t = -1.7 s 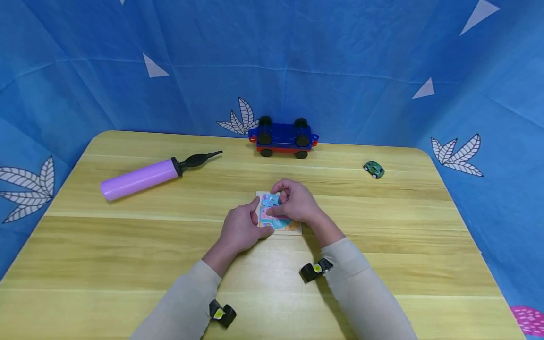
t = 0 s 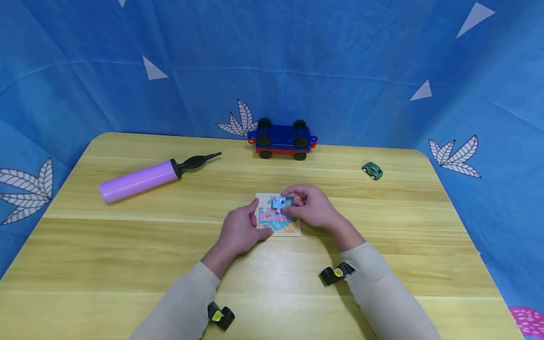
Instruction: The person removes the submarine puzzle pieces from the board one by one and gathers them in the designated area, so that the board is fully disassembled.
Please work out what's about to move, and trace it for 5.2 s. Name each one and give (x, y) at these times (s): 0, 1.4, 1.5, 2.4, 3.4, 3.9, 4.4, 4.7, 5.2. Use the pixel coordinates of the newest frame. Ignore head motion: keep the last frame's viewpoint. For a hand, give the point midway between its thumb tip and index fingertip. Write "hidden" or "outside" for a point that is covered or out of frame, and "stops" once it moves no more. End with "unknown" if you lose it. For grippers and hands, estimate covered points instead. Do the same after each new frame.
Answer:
blue and pink corner puzzle piece: (278, 203) (314, 200) stops
right hand: (284, 203) (319, 200) (319, 200) (319, 200) (319, 199) (304, 200) (282, 202) (273, 203) (273, 206)

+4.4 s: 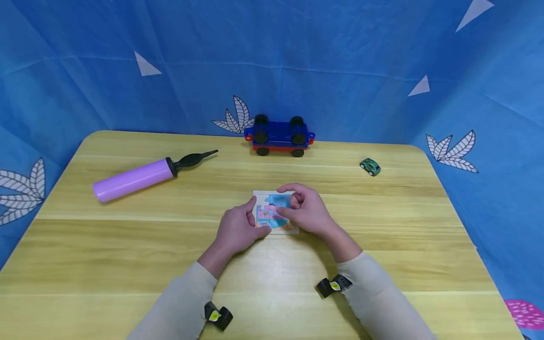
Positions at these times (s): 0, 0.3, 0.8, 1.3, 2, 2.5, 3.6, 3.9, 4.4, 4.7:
right hand: (280, 200) (271, 201) (271, 204) (270, 206) (271, 205) (270, 206) (274, 201) (275, 203) stops

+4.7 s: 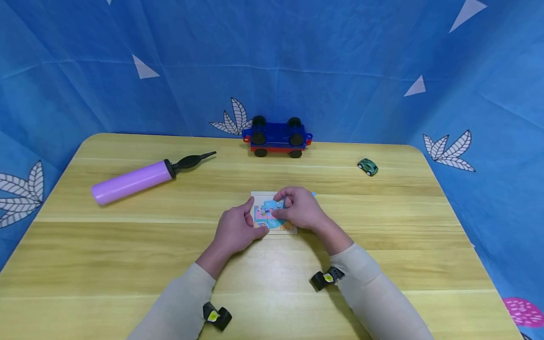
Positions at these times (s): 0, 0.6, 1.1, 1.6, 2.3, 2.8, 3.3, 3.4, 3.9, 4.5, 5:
light blue edge puzzle piece: (273, 205) (283, 213) (301, 218) (321, 214) (330, 202) (329, 196) stops
right hand: (275, 207) (287, 215) (306, 220) (326, 216) (335, 204) (333, 197) (331, 197) (331, 197) (332, 197) (329, 197) (317, 200)

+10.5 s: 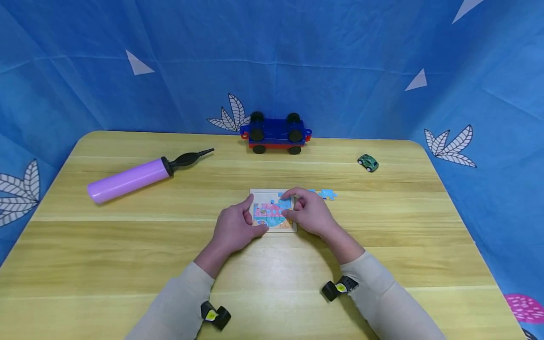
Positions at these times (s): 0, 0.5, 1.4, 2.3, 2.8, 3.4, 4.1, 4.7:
light blue corner puzzle piece: (285, 200) (285, 200) (282, 201) (284, 204) (283, 206) (291, 213) (324, 217) (346, 206)
right hand: (284, 205) (282, 206) (281, 207) (283, 207) (284, 209) (295, 216) (326, 219) (347, 208)

